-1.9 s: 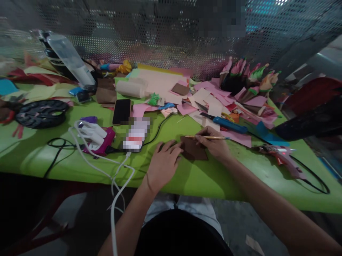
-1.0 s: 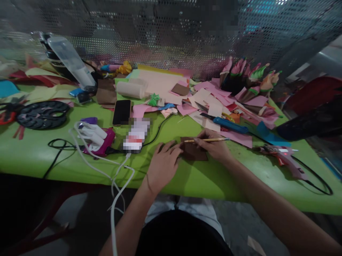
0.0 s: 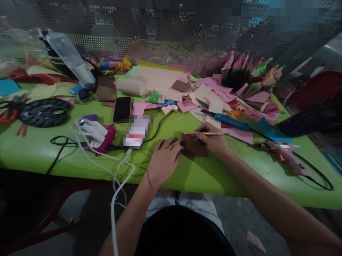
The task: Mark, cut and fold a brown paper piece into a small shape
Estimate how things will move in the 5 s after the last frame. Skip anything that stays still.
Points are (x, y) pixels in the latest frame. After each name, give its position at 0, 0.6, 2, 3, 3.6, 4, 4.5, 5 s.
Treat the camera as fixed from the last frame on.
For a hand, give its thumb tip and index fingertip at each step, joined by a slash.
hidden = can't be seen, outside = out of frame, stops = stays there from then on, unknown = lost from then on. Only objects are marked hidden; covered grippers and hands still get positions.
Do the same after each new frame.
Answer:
yellow pencil: (206, 134) (205, 135) (228, 131) (202, 138) (214, 136) (223, 134) (221, 134) (203, 138)
left hand: (179, 154)/(183, 150) (179, 154)/(183, 149) (183, 157)/(189, 151) (190, 166)/(193, 154) stops
right hand: (193, 132)/(197, 134) (191, 134)/(196, 136) (218, 124)/(217, 128) (192, 137)/(196, 138) (202, 134)/(205, 136) (210, 131)/(214, 134) (207, 131)/(212, 134) (192, 136)/(197, 139)

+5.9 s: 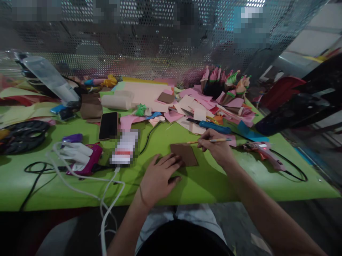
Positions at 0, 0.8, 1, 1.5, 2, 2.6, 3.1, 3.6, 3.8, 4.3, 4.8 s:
yellow pencil: (211, 141) (196, 147) (206, 144) (209, 142) (191, 150) (211, 142) (201, 147) (192, 153) (199, 149) (213, 143) (194, 155)
left hand: (181, 177)/(183, 164) (182, 178)/(184, 164) (181, 178)/(184, 163) (181, 178)/(184, 163) (182, 179)/(185, 163) (180, 178)/(184, 165) (181, 180)/(185, 167) (187, 188)/(183, 167) (186, 187)/(183, 167) (184, 186)/(182, 166) (186, 188)/(184, 169)
right hand: (197, 140)/(201, 142) (185, 147)/(190, 149) (194, 143)/(198, 146) (196, 141)/(201, 143) (181, 151)/(186, 152) (200, 143)/(203, 145) (190, 147)/(195, 149) (180, 155)/(186, 156) (189, 151)/(192, 152) (199, 143)/(204, 145) (182, 158)/(188, 158)

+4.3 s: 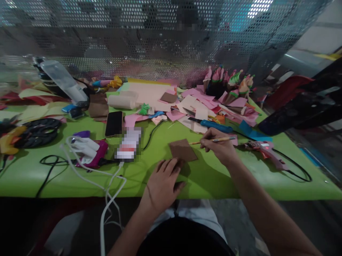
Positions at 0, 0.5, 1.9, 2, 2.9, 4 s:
yellow pencil: (213, 141) (194, 152) (195, 153) (195, 153) (206, 153) (214, 152)
right hand: (199, 140)/(204, 142) (183, 154)/(188, 155) (183, 155)/(188, 158) (183, 156)/(188, 158) (194, 154)/(198, 155) (200, 151)/(205, 154)

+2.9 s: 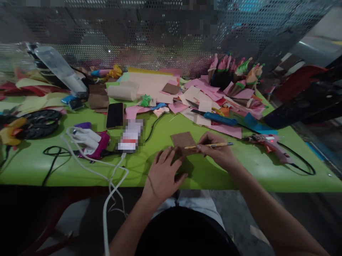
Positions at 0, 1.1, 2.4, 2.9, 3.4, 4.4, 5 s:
yellow pencil: (209, 146) (216, 144) (213, 147) (224, 141) (210, 149) (223, 142) (215, 139)
left hand: (185, 174)/(184, 157) (185, 173)/(185, 158) (185, 174)/(187, 159) (185, 173)/(186, 158) (185, 174)/(186, 159) (184, 173)/(186, 160) (181, 143)/(177, 130)
right hand: (197, 146)/(201, 148) (203, 144)/(207, 147) (201, 148)/(205, 150) (210, 142)/(214, 143) (196, 150)/(201, 153) (212, 143)/(215, 145) (211, 136)/(202, 130)

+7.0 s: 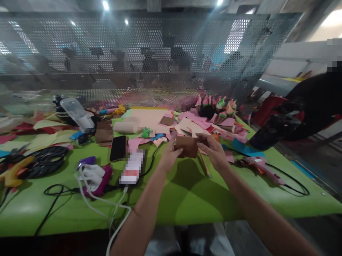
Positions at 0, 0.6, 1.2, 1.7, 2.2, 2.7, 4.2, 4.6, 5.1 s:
brown paper piece: (186, 146) (192, 151) (192, 153) (194, 156) (194, 158) (197, 157) (192, 148) (192, 144) (196, 143)
left hand: (185, 150)/(178, 132) (186, 149)/(184, 148) (190, 155)/(189, 151) (188, 151)/(188, 151) (185, 146)/(191, 152) (193, 150)/(189, 158) (188, 148)/(186, 153) (190, 149)/(187, 155) (190, 150)/(194, 152)
right hand: (197, 143)/(196, 136) (195, 148)/(196, 147) (194, 149)/(194, 147) (194, 150)/(193, 147) (201, 153)/(197, 151) (200, 144)/(197, 143) (201, 144)/(195, 139) (192, 151)/(193, 151) (197, 146)/(201, 148)

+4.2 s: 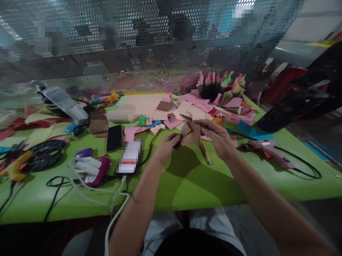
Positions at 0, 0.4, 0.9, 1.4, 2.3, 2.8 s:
brown paper piece: (190, 134) (191, 131) (195, 129) stops
left hand: (186, 135)/(184, 140) (188, 136)/(185, 142) (189, 137)/(193, 138) (188, 139)/(193, 137) (186, 135)/(185, 139) (185, 134)/(185, 139)
right hand: (200, 130)/(194, 124) (190, 137)/(192, 138) (196, 132)/(201, 134) (195, 132)/(200, 131) (197, 130)/(201, 132) (198, 129)/(201, 132)

